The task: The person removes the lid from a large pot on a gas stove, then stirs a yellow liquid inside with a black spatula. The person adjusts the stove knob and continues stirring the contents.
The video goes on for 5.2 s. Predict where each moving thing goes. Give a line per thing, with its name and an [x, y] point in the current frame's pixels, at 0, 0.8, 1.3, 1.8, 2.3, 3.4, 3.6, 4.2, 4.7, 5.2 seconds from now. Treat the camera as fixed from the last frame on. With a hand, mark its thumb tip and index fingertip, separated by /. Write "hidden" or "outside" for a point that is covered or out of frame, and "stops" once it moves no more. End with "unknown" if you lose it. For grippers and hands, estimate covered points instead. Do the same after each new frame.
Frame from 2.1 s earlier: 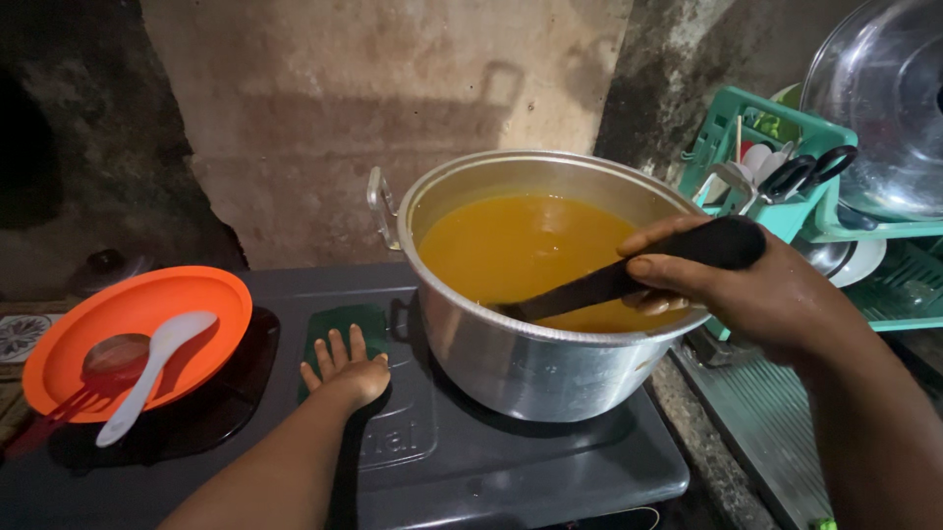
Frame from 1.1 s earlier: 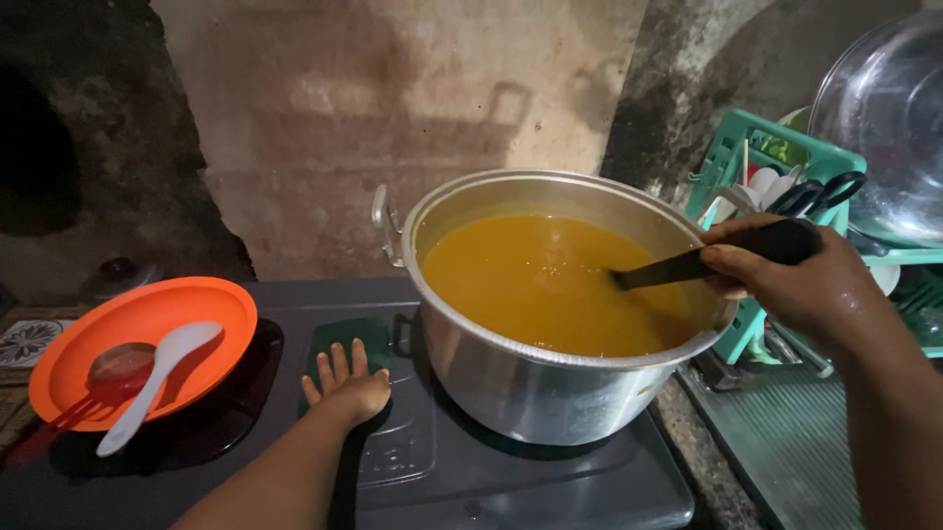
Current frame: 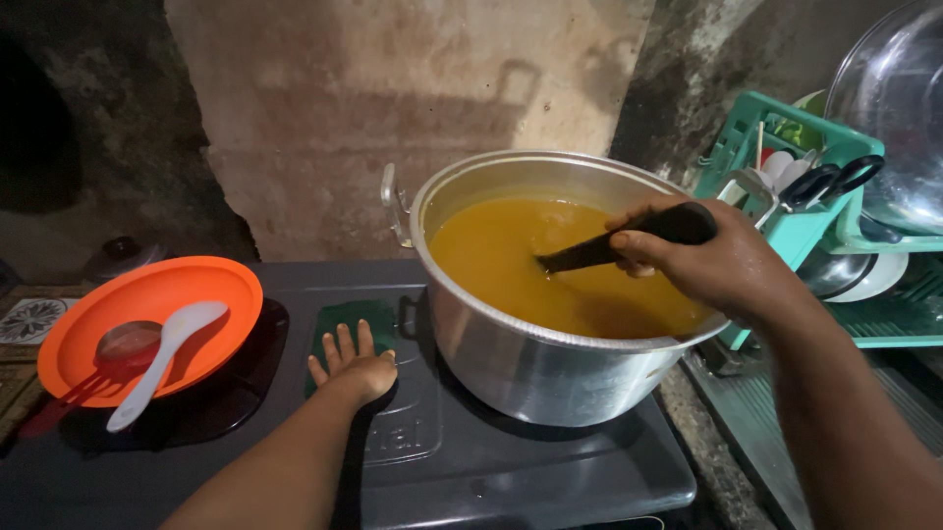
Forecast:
black spatula: [610, 246] [635, 282] [706, 270] [736, 254] [732, 260] [704, 277] [653, 284] [637, 267] [700, 248] [682, 239]
right hand: [619, 241]/[615, 233] [658, 258]/[650, 256] [733, 247]/[722, 249] [759, 235]/[751, 235] [748, 243]/[744, 244] [719, 240]/[708, 251] [675, 257]/[664, 257] [655, 248]/[649, 246] [725, 230]/[718, 226] [694, 221]/[691, 216]

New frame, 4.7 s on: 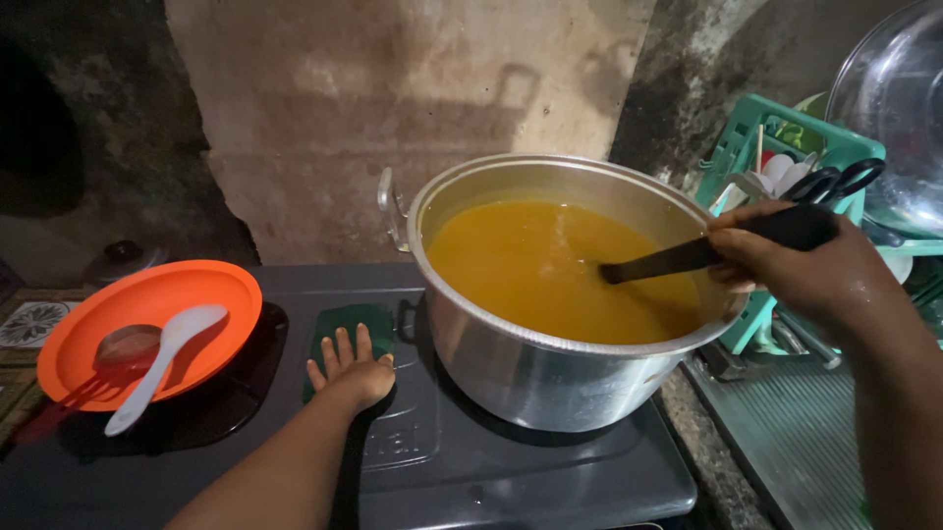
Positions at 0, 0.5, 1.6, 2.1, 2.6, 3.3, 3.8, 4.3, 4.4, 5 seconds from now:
black spatula: [701, 252] [682, 243] [617, 280] [660, 286] [707, 269] [730, 267] [755, 274] [696, 282] [675, 282] [627, 279]
right hand: [726, 234]/[719, 230] [695, 225]/[692, 220] [629, 262]/[626, 261] [683, 259]/[672, 260] [732, 249]/[724, 250] [751, 253]/[745, 251] [763, 240]/[762, 258] [715, 252]/[703, 260] [693, 252]/[679, 259] [650, 255]/[645, 252]

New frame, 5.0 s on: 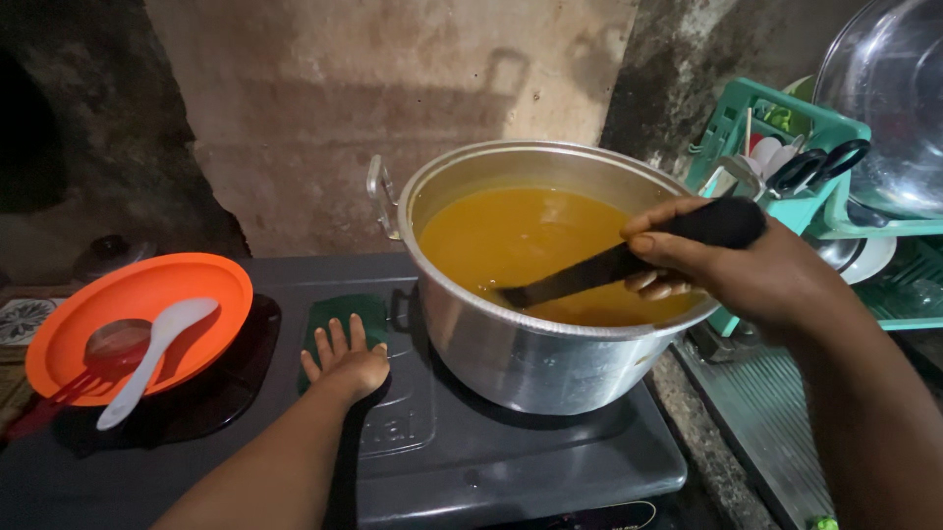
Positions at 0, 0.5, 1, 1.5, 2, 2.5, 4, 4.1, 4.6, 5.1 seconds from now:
black spatula: [619, 262] [658, 232] [685, 224] [634, 221] [582, 236] [607, 255] [717, 237] [712, 240] [682, 257] [635, 267]
right hand: [642, 237]/[636, 235] [678, 213]/[672, 210] [699, 206]/[698, 200] [645, 207]/[640, 201] [596, 232]/[589, 221] [619, 232]/[615, 233] [738, 218]/[735, 217] [731, 225]/[724, 222] [697, 237]/[690, 240] [660, 246]/[648, 246]

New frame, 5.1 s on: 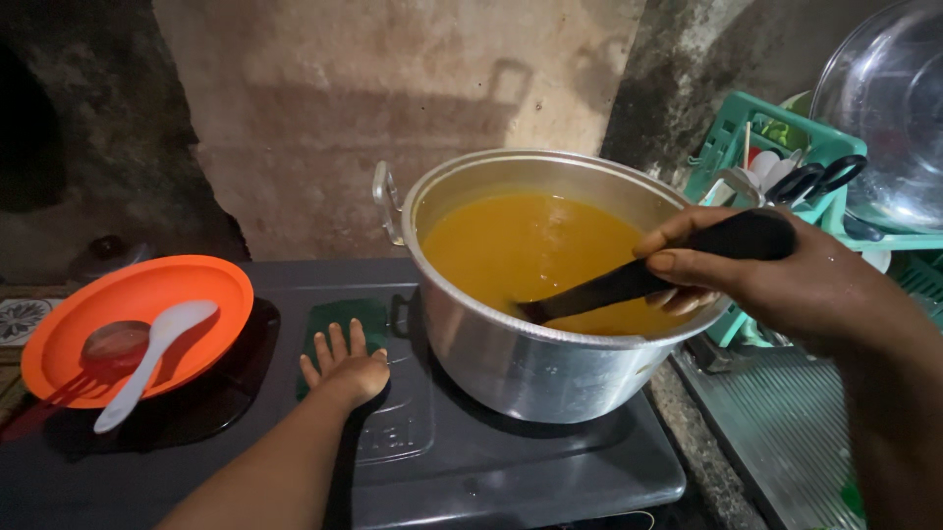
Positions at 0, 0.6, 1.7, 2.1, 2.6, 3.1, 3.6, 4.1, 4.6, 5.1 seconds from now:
black spatula: [641, 277] [657, 271] [708, 247] [656, 252] [611, 267] [599, 270] [608, 245] [654, 233] [693, 235] [619, 233]
right hand: [666, 256]/[654, 256] [682, 240]/[671, 247] [725, 232]/[721, 227] [663, 246]/[668, 241] [618, 254]/[617, 251] [613, 246]/[609, 245] [634, 225]/[624, 221] [678, 215]/[672, 212] [710, 215]/[707, 211] [630, 228]/[627, 218]

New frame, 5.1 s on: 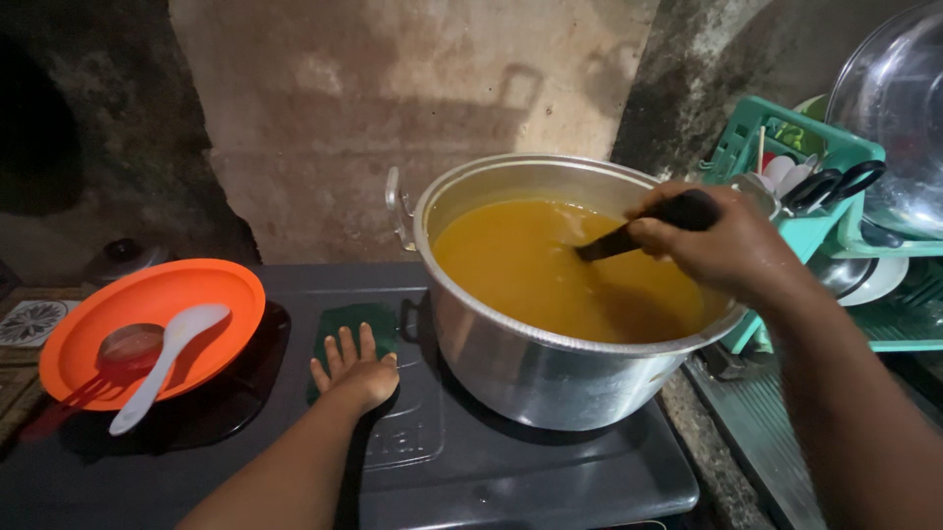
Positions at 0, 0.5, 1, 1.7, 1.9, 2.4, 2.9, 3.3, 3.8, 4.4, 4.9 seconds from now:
black spatula: [628, 237] [588, 259] [635, 276] [671, 265] [691, 258] [728, 255] [731, 271] [720, 278] [663, 286] [663, 281] [722, 260]
right hand: [639, 232]/[636, 223] [591, 267]/[586, 257] [656, 257]/[643, 256] [700, 244]/[687, 242] [716, 238]/[704, 238] [748, 237]/[744, 232] [745, 260]/[734, 260] [736, 258]/[732, 259] [679, 260]/[668, 263] [684, 261]/[675, 259] [742, 246]/[734, 241]

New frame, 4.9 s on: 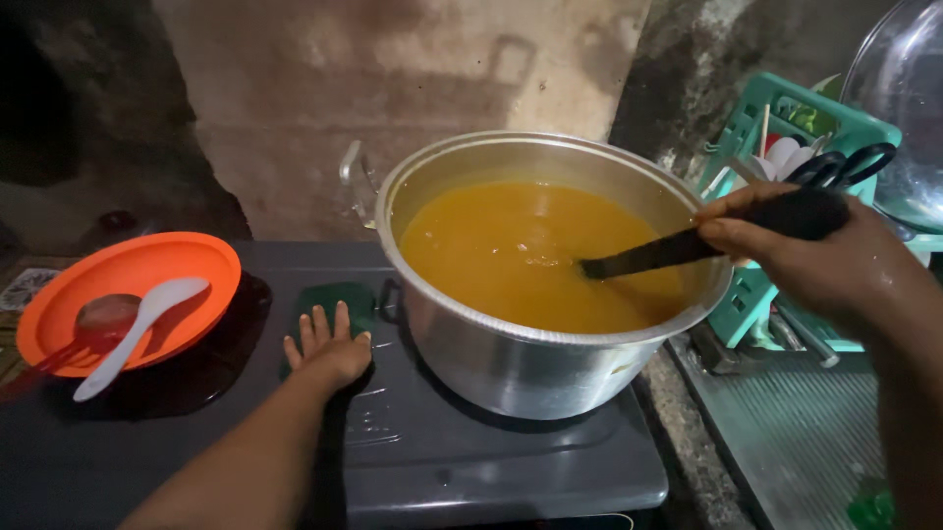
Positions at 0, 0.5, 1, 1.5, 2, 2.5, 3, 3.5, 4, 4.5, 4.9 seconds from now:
black spatula: [695, 243] [689, 234] [607, 228] [540, 235] [555, 255] [584, 248] [646, 241] [715, 244] [715, 262] [678, 279] [619, 280]
right hand: [715, 227]/[711, 223] [700, 222]/[700, 209] [611, 221]/[612, 208] [540, 237]/[544, 227] [555, 238]/[567, 245] [596, 233]/[600, 227] [664, 230]/[664, 224] [735, 234]/[734, 225] [729, 253]/[725, 249] [690, 269]/[690, 265] [629, 270]/[631, 267]

